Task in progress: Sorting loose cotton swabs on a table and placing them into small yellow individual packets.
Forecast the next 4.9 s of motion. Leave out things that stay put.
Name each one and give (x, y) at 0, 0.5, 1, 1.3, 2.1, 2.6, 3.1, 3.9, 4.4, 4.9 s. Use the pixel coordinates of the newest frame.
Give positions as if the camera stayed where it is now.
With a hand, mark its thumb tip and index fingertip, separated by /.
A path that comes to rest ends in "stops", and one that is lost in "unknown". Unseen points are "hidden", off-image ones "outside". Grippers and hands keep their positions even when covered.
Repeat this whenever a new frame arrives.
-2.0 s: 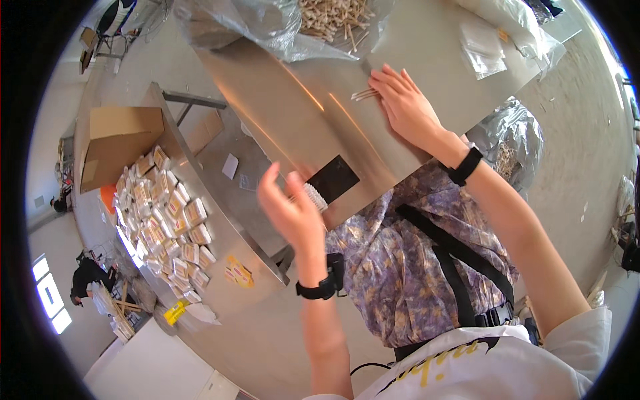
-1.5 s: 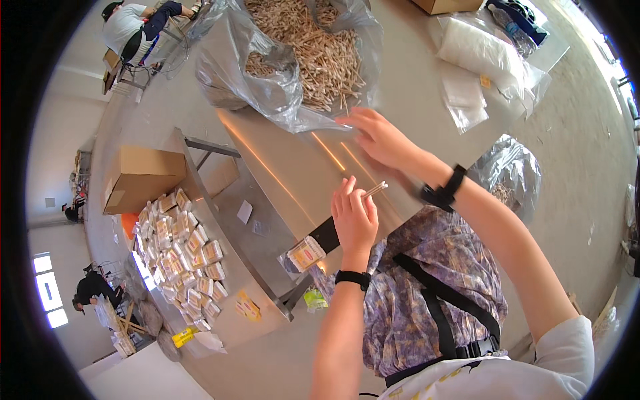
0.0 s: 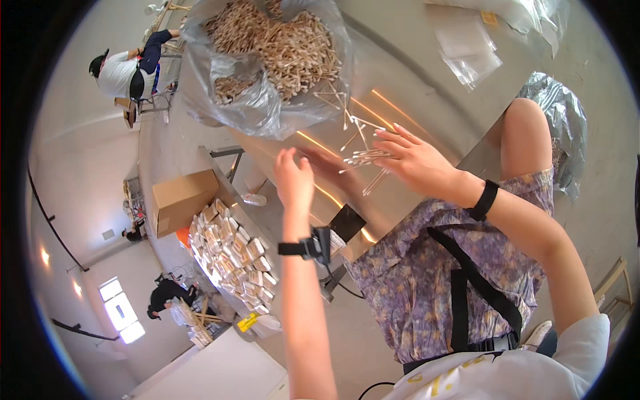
bunch of cotton swabs: (366, 157) (359, 154) (372, 157) (372, 161) (374, 183) (368, 168) (372, 180) (363, 144) (369, 160) (370, 163)
left hand: (305, 156)/(295, 148) (332, 148)/(334, 142) (353, 148)/(355, 124) (347, 136)/(346, 116) (375, 193)/(362, 179) (364, 181)/(356, 179) (363, 192)/(359, 191) (390, 143)/(341, 128) (407, 163)/(353, 145) (403, 166)/(352, 147)
right hand: (392, 171)/(377, 159) (387, 165)/(376, 159) (387, 153)/(369, 135) (386, 159)/(368, 141) (386, 178)/(371, 165) (388, 158)/(381, 155) (397, 130)/(393, 127) (393, 133)/(378, 120) (399, 135)/(394, 133) (407, 127)/(403, 120)

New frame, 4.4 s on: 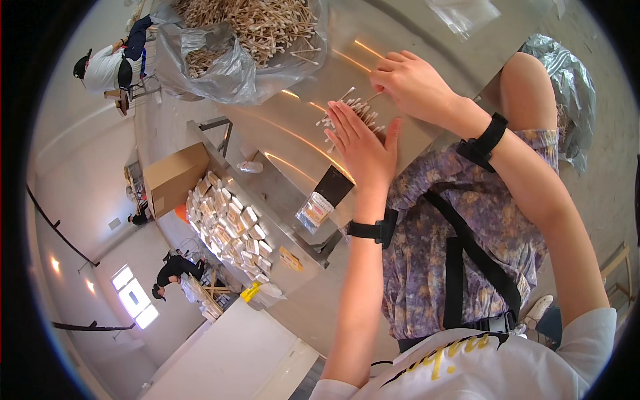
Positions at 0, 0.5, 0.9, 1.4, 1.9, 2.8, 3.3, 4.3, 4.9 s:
bunch of cotton swabs: (356, 118) (357, 122) (348, 119) (344, 118) (338, 112) (348, 115) (350, 114) (348, 114) (360, 121)
left hand: (398, 121)/(337, 103) (395, 124)/(337, 106) (330, 127)/(298, 111) (333, 144)/(323, 132) (329, 167)/(326, 166) (339, 116)/(334, 116) (347, 128)/(342, 128) (355, 130)/(340, 114) (360, 125)/(336, 109)
right hand: (388, 91)/(382, 88) (397, 82)/(391, 74) (402, 126)/(399, 125) (372, 124)/(358, 116) (372, 123)/(362, 114) (368, 80)/(358, 70) (365, 86)/(357, 75) (377, 72)/(364, 63) (377, 76)/(365, 69)

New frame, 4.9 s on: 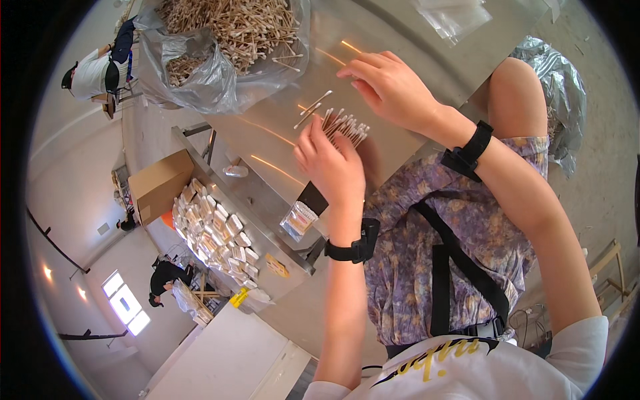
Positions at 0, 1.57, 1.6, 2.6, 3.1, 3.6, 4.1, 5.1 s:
bunch of cotton swabs: (341, 129) (341, 127) (343, 127) (353, 142) (328, 113) (341, 134) (336, 139) (338, 151)
left hand: (342, 133)/(317, 117) (372, 123)/(309, 115) (375, 126)/(312, 117) (388, 147)/(327, 127) (376, 124)/(315, 105) (360, 140)/(316, 119) (288, 164)/(289, 135) (292, 170)/(293, 142)
right hand: (358, 83)/(346, 76) (373, 113)/(359, 103) (373, 112)/(360, 102) (370, 110)/(358, 102) (366, 112)/(356, 105) (350, 104)/(343, 91) (335, 102)/(324, 93) (346, 113)/(329, 106)

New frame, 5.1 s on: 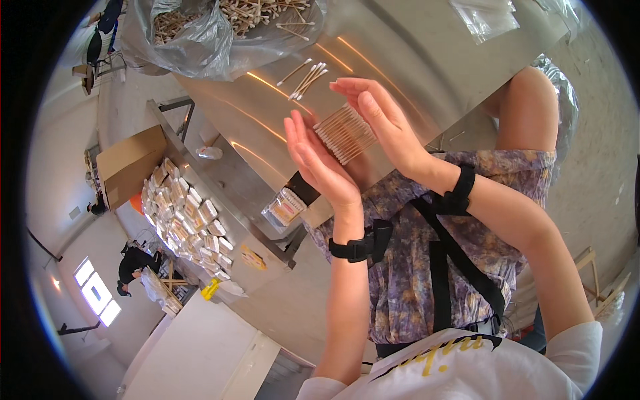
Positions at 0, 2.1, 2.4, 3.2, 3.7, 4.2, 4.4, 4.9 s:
bunch of cotton swabs: (344, 133) hidden hidden hidden hidden (361, 126) (363, 126) (358, 143)
right hand: (363, 92)/(339, 82) (386, 117)/(380, 118) (385, 113)/(377, 116) (383, 108)/(372, 110) (382, 103)/(367, 107) (374, 104)/(366, 106) (360, 101)/(356, 100) (347, 109)/(324, 87)

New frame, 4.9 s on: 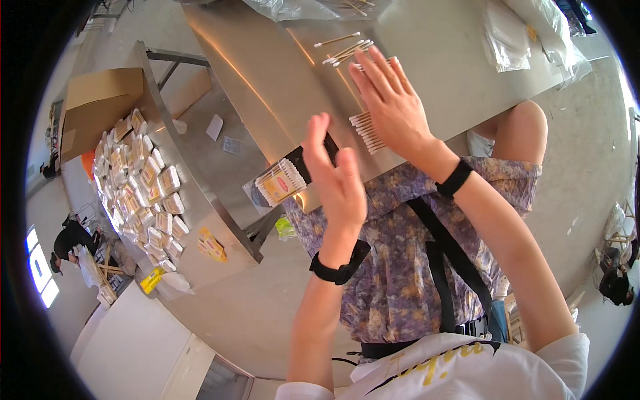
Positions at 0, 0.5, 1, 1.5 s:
bunch of cotton swabs: (372, 130) (325, 147) (326, 152) (321, 158)
left hand: (362, 149)/(324, 116) (282, 157)/(280, 122) (279, 158)/(283, 122) (251, 164)/(250, 165)
right hand: (369, 95)/(357, 65) (319, 116)/(303, 89) (315, 122)/(300, 95) (310, 130)/(292, 102)

